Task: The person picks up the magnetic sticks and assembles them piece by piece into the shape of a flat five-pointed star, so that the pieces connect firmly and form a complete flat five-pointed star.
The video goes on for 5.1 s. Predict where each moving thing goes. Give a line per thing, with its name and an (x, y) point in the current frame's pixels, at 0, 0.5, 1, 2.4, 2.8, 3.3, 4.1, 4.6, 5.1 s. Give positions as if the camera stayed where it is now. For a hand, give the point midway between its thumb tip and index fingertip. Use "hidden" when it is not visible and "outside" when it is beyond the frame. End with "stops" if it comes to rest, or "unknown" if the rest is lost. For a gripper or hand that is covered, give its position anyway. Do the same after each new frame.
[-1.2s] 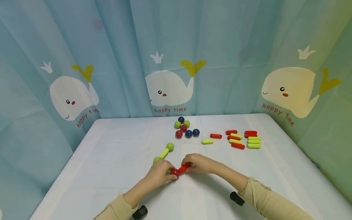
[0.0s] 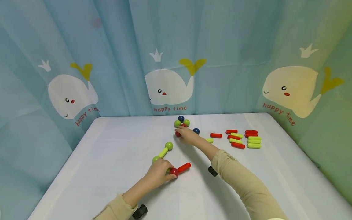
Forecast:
magnetic stick-and-ball assembly: (163, 159) (163, 159) (164, 159) (163, 158) (163, 158) (163, 157) (155, 157) stops
red magnetic stick: (184, 167) (184, 167) (184, 167) (184, 167) (184, 167) (181, 173) (168, 172) (172, 172) (173, 173)
red magnetic ball: (178, 134) (178, 136) (180, 139) (194, 163) (193, 163) (192, 170) (179, 175) stops
left hand: (181, 174) (182, 174) (182, 175) (182, 174) (182, 174) (177, 176) (175, 171) (186, 175) (187, 176)
right hand: (184, 135) (184, 138) (187, 140) (200, 165) (200, 165) (201, 165) (217, 136) (222, 136) (220, 134)

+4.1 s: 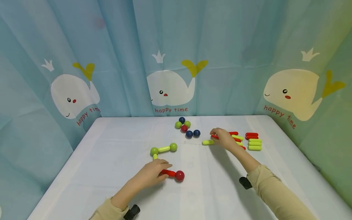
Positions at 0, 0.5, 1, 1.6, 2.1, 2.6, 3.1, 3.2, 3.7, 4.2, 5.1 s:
red magnetic stick: (215, 137) (215, 137) (215, 135) (212, 140) (200, 150) (187, 161) (184, 164) stops
left hand: (176, 172) (187, 176) (187, 177) (186, 177) (186, 177) (185, 177) (186, 177) (186, 177) (186, 178) (186, 178) (179, 159)
right hand: (218, 137) (222, 138) (220, 136) (216, 138) (205, 147) (194, 157) (191, 161) (190, 161) (189, 161) (189, 161) (193, 149)

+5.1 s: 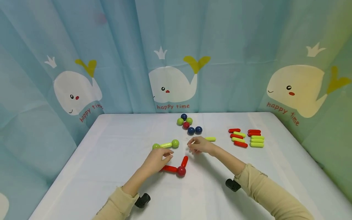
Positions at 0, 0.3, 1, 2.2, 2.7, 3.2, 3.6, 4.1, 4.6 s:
red magnetic ball: (186, 125) (186, 125) (186, 125) (187, 128) (188, 141) (189, 148) (188, 152) stops
left hand: (180, 156) (192, 171) (192, 174) (192, 174) (192, 174) (192, 173) (192, 173) (191, 170) (167, 147)
right hand: (195, 146) (195, 134) (192, 125) (192, 127) (194, 139) (195, 146) (194, 151) stops

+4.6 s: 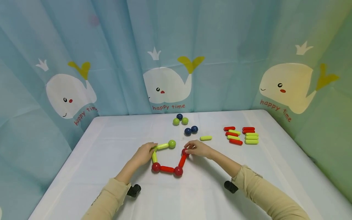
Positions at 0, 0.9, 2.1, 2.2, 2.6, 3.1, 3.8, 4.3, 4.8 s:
magnetic stick-and-ball assembly: (155, 157) (166, 162) (166, 162) (166, 161) (166, 162) (167, 160) (167, 158) (168, 159) (163, 160)
red magnetic stick: (167, 169) (184, 169) (184, 169) (184, 169) (184, 169) (184, 169) (184, 168) (184, 168) (177, 169)
red magnetic ball: (178, 172) (195, 169) (195, 168) (195, 168) (195, 168) (195, 168) (195, 167) (195, 167) (188, 170)
red magnetic stick: (182, 161) (194, 158) (194, 158) (194, 158) (194, 158) (194, 158) (195, 157) (195, 156) (189, 159)
red magnetic ball: (185, 152) (193, 149) (193, 150) (193, 150) (193, 150) (193, 150) (195, 149) (195, 148) (190, 149)
lime green magnetic stick: (206, 138) (204, 138) (185, 139) (185, 140) (184, 143) (185, 144) (185, 143) (185, 142) (181, 144)
left hand: (163, 147) (170, 152) (170, 152) (170, 152) (170, 152) (173, 150) (177, 153) (182, 156) (176, 164)
right hand: (191, 150) (209, 138) (192, 139) (192, 140) (191, 142) stops

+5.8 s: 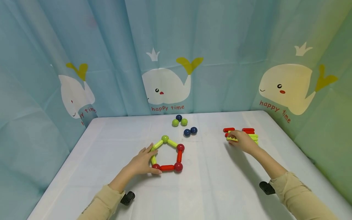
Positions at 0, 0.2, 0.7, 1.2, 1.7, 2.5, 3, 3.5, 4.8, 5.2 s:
red magnetic stick: (234, 143) (234, 143) (233, 144) (227, 146) (210, 149) (187, 162) stops
red magnetic stick: (228, 135) (228, 135) (228, 135) (228, 135) (228, 135) (228, 135) (228, 135) (228, 135) (224, 134) (218, 136)
left hand: (167, 161) (167, 160) (183, 164) (185, 166) stops
right hand: (236, 141) (240, 143) (240, 146) (233, 147) (217, 152) (194, 163) (202, 153) (235, 136) (233, 136) (227, 137)

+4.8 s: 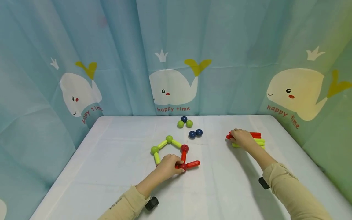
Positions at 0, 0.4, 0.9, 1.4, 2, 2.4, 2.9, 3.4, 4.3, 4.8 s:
red magnetic stick: (230, 137) (224, 139) (210, 144) (195, 150) (193, 152) stops
dark blue magnetic ball: (199, 133) (199, 133) (199, 133) (199, 133) (199, 133) (199, 133) (199, 133) (199, 133) (201, 133) (205, 136)
right hand: (239, 139) (233, 141) (216, 146) (201, 151) (200, 153) (200, 155) (203, 142) (209, 129) (208, 133) (211, 136)

